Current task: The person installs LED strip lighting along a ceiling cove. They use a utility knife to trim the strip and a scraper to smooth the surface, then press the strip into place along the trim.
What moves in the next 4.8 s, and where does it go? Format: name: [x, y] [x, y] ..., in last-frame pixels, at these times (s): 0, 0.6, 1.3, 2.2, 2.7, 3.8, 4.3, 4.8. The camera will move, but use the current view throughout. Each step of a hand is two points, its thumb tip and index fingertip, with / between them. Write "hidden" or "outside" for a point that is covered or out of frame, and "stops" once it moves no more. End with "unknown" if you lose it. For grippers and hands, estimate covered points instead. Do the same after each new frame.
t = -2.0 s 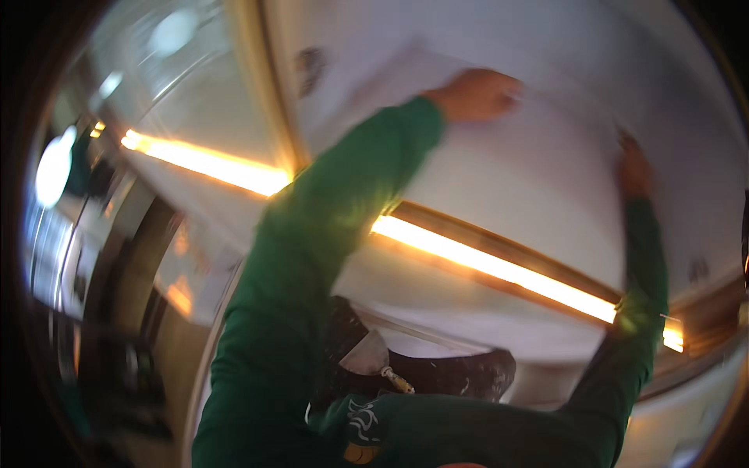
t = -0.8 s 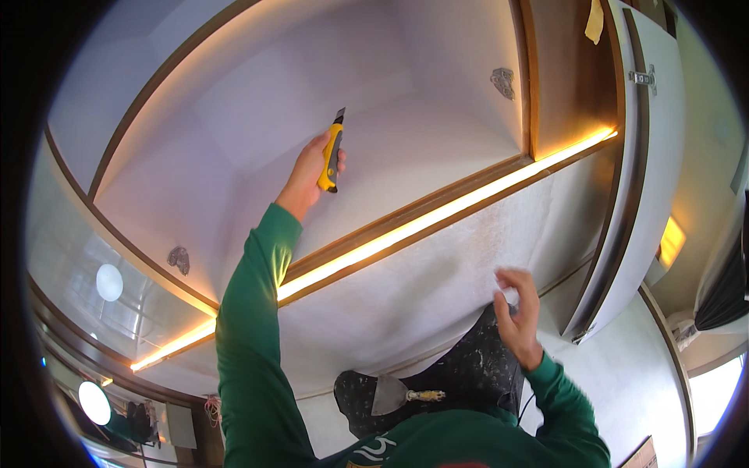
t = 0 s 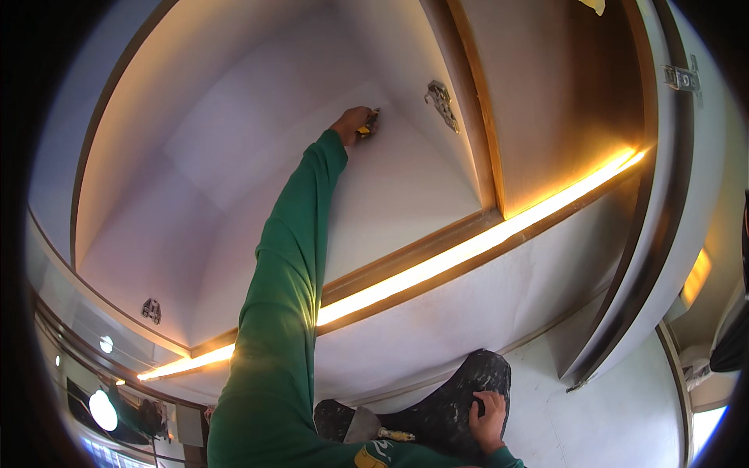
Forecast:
yellow and black utility knife: [367, 125] [371, 120] [372, 119] [373, 118] [374, 122] [377, 142] [373, 155] [235, 383]
left hand: [372, 110]/[375, 116] [376, 108]/[379, 112] [378, 106]/[379, 111] [381, 106]/[382, 111] [383, 109]/[384, 116] [392, 122]/[398, 128] [392, 129]/[398, 131] [296, 369]/[295, 326]
right hand: [475, 405]/[477, 396] [476, 407]/[477, 398] [476, 407]/[476, 398] [474, 404]/[473, 398] [475, 407]/[476, 400] [476, 403]/[476, 397] [479, 400]/[480, 393] [436, 381]/[436, 368]

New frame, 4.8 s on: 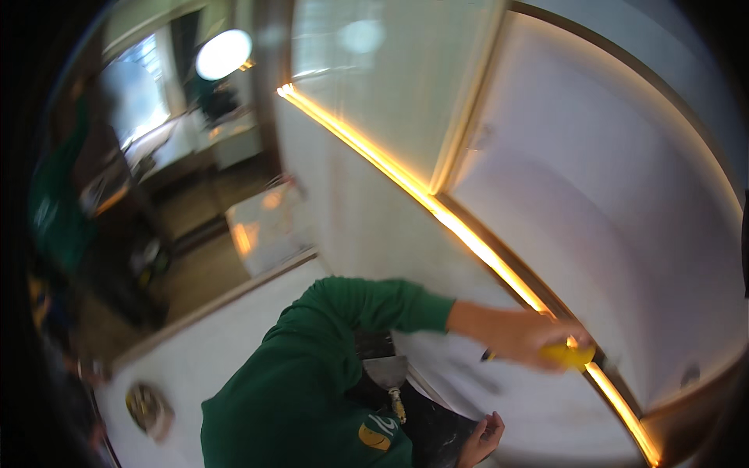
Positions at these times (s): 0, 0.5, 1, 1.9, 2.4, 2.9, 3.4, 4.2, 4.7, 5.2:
yellow and black utility knife: [570, 353] [429, 364] [361, 358] [359, 386] [363, 382] [350, 372] stops
wide metal putty scraper: [391, 381] [383, 369] [387, 369] [465, 442] outside [607, 466] [623, 448] [608, 455] [612, 441] [600, 405]
left hand: [556, 369]/[573, 344] [355, 360]/[360, 339] [354, 367]/[361, 349] [348, 384]/[364, 377] [377, 382]/[393, 377] [563, 309]/[593, 289] [586, 342]/[602, 324] [586, 345]/[605, 331] [573, 332]/[595, 312] [574, 335]/[591, 313]
right hand: [481, 422]/[491, 416] [380, 387]/[382, 374] [371, 392]/[384, 366] [478, 449]/[475, 441] outside outside/[621, 454] [618, 459]/[632, 435] [608, 459]/[629, 435] [607, 455]/[628, 416] [598, 421]/[608, 380]

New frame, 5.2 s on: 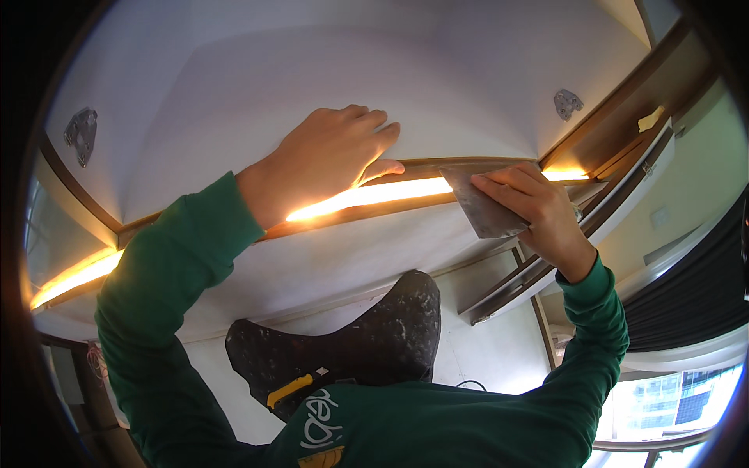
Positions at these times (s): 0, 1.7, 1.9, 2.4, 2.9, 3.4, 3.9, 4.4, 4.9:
wide metal putty scraper: [494, 206] [501, 254] [492, 269] [306, 243] [201, 246] [193, 251] [191, 289] [164, 290] [167, 290]
left hand: [389, 171]/[385, 131] [256, 192]/[251, 159] [196, 205]/[193, 172] [89, 270]/[77, 263] [87, 274]/[89, 272] [89, 276]/[91, 273] [91, 277]/[92, 274] [157, 310]/[132, 290] [155, 300]/[147, 295]
right hand: [507, 215]/[478, 179] [507, 256]/[485, 218] [494, 273]/[472, 237] [350, 245]/[265, 228] [244, 245]/[163, 236] [230, 255]/[159, 236] [213, 277]/[166, 246] [204, 269]/[162, 241] [200, 272]/[157, 243]

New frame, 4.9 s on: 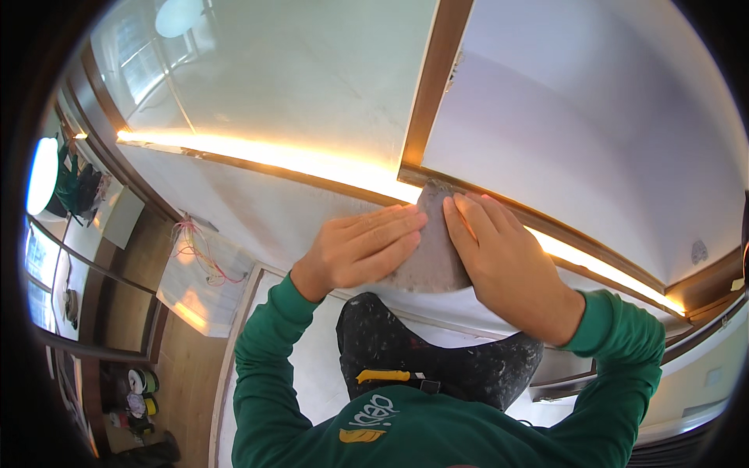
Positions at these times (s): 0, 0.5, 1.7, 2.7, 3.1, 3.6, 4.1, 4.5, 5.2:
wide metal putty scraper: [434, 243] [420, 245] [488, 143] [478, 179] [472, 173] [455, 144] [457, 143] [614, 390] [511, 384]
left hand: [403, 242]/[408, 234] [388, 241]/[397, 227] [390, 189]/[387, 172] [403, 216]/[407, 185] [402, 207]/[403, 176] [394, 203]/[393, 199] [406, 205]/[411, 157] [419, 348]/[418, 321] [386, 385]/[387, 367]
right hand: [478, 249]/[455, 202] [466, 254]/[453, 205] [544, 22]/[540, 14] [524, 29]/[529, 28] [513, 11]/[509, 13] outside outside [653, 370]/[661, 358] [468, 379]/[465, 368]

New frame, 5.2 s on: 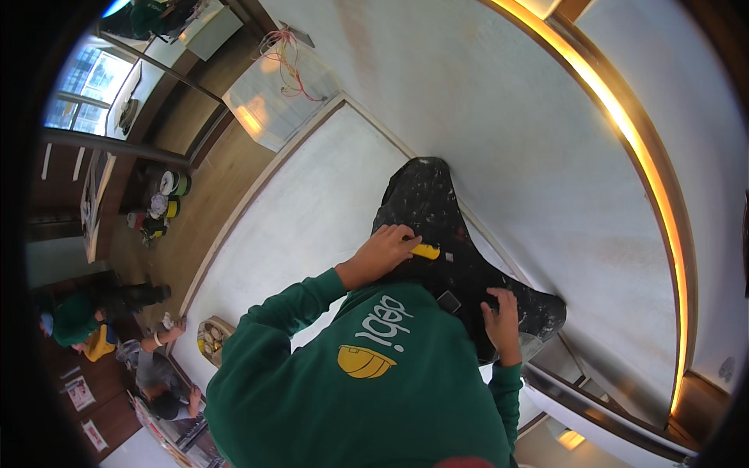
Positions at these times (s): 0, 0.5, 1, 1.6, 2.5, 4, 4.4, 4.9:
yellow and black utility knife: [421, 249] [488, 243] [721, 181] [641, 34] [621, 23] [704, 100] [696, 149] [695, 146]
left hand: [407, 260]/[419, 242] [461, 243]/[483, 237] [471, 24]/[472, 14] outside outside outside outside outside
right hand: [484, 305]/[490, 291] [485, 257]/[498, 218] [694, 186]/[708, 152] [610, 44]/[639, 42] [592, 33]/[625, 26] [680, 91]/[696, 120] [684, 73]/[667, 84] [676, 75]/[650, 63]

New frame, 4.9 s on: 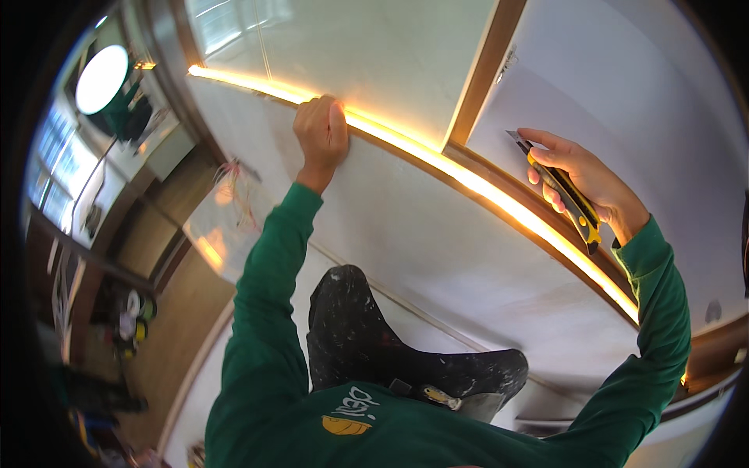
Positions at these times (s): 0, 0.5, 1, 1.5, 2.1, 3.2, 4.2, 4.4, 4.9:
yellow and black utility knife: [562, 193] [558, 197] [507, 194] [496, 176] [494, 177] [509, 183] [516, 176] [507, 169] [506, 165]
left hand: [340, 103]/[339, 116] [384, 110]/[381, 110] [378, 109]/[373, 107] [378, 110]/[374, 107] unknown
right hand: [532, 146]/[516, 141] [535, 149]/[533, 144] [496, 175]/[517, 143] [499, 165]/[520, 130] [493, 165]/[511, 133] [500, 164]/[515, 137] [508, 188]/[525, 154] [497, 171]/[513, 144] [497, 164]/[511, 142]

